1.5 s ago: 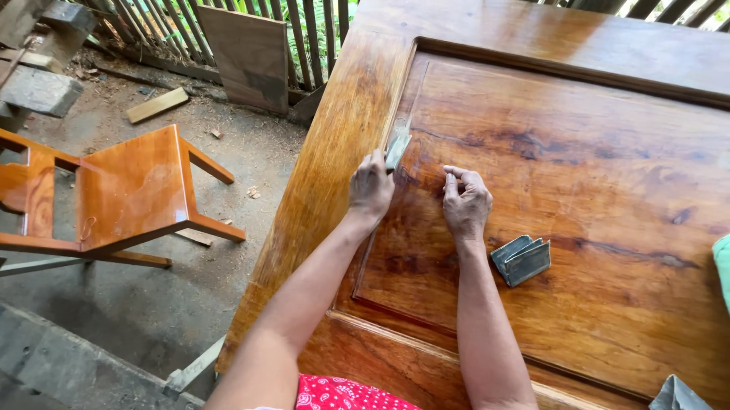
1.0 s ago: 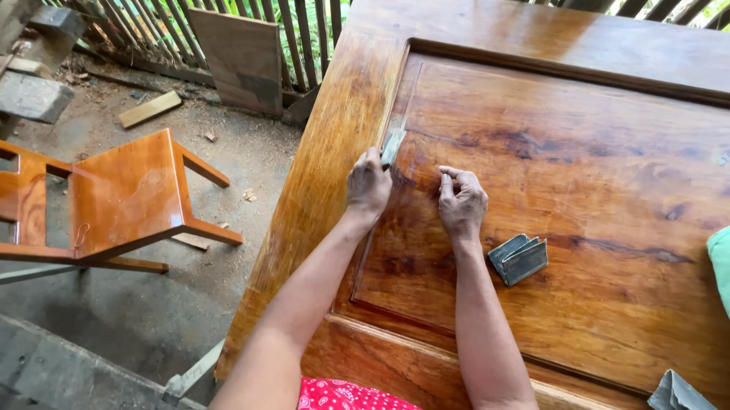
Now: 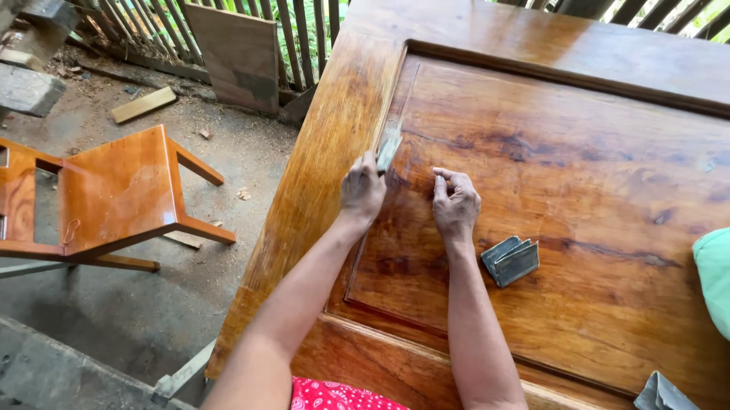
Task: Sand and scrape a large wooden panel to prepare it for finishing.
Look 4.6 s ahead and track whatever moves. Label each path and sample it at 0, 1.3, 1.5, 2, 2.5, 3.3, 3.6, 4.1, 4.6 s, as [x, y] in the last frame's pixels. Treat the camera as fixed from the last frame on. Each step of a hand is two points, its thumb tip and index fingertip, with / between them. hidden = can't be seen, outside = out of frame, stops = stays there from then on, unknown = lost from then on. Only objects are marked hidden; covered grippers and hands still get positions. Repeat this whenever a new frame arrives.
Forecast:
folded grey-green sandpaper: [388, 151] [385, 159] [387, 152] [389, 152] [336, 161] [328, 166] [341, 162] [372, 157] [371, 158]
left hand: [377, 171]/[375, 165] [377, 177]/[372, 169] [379, 173]/[373, 158] [381, 176]/[374, 163] [342, 173]/[340, 171] [333, 169]/[331, 166] [345, 167]/[343, 166] [370, 168]/[366, 174] [373, 169]/[367, 177]
right hand: [440, 180]/[435, 172] [439, 179]/[434, 171] [439, 181]/[434, 173] [439, 183]/[435, 176] [381, 201]/[382, 179] [371, 195]/[379, 168] [370, 209]/[373, 181] [376, 199]/[380, 171] [371, 204]/[382, 170]

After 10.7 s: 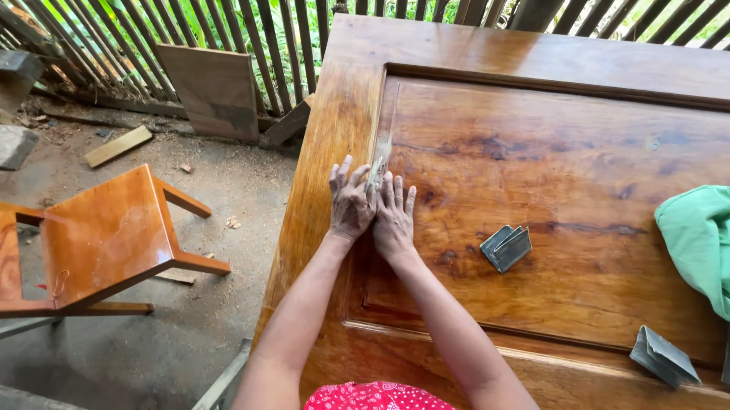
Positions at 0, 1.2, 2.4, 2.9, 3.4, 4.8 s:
right hand: [380, 213]/[375, 182] [376, 210]/[371, 179] [376, 208]/[372, 178] [374, 205]/[372, 177] [371, 217]/[375, 185] [373, 200]/[373, 172]

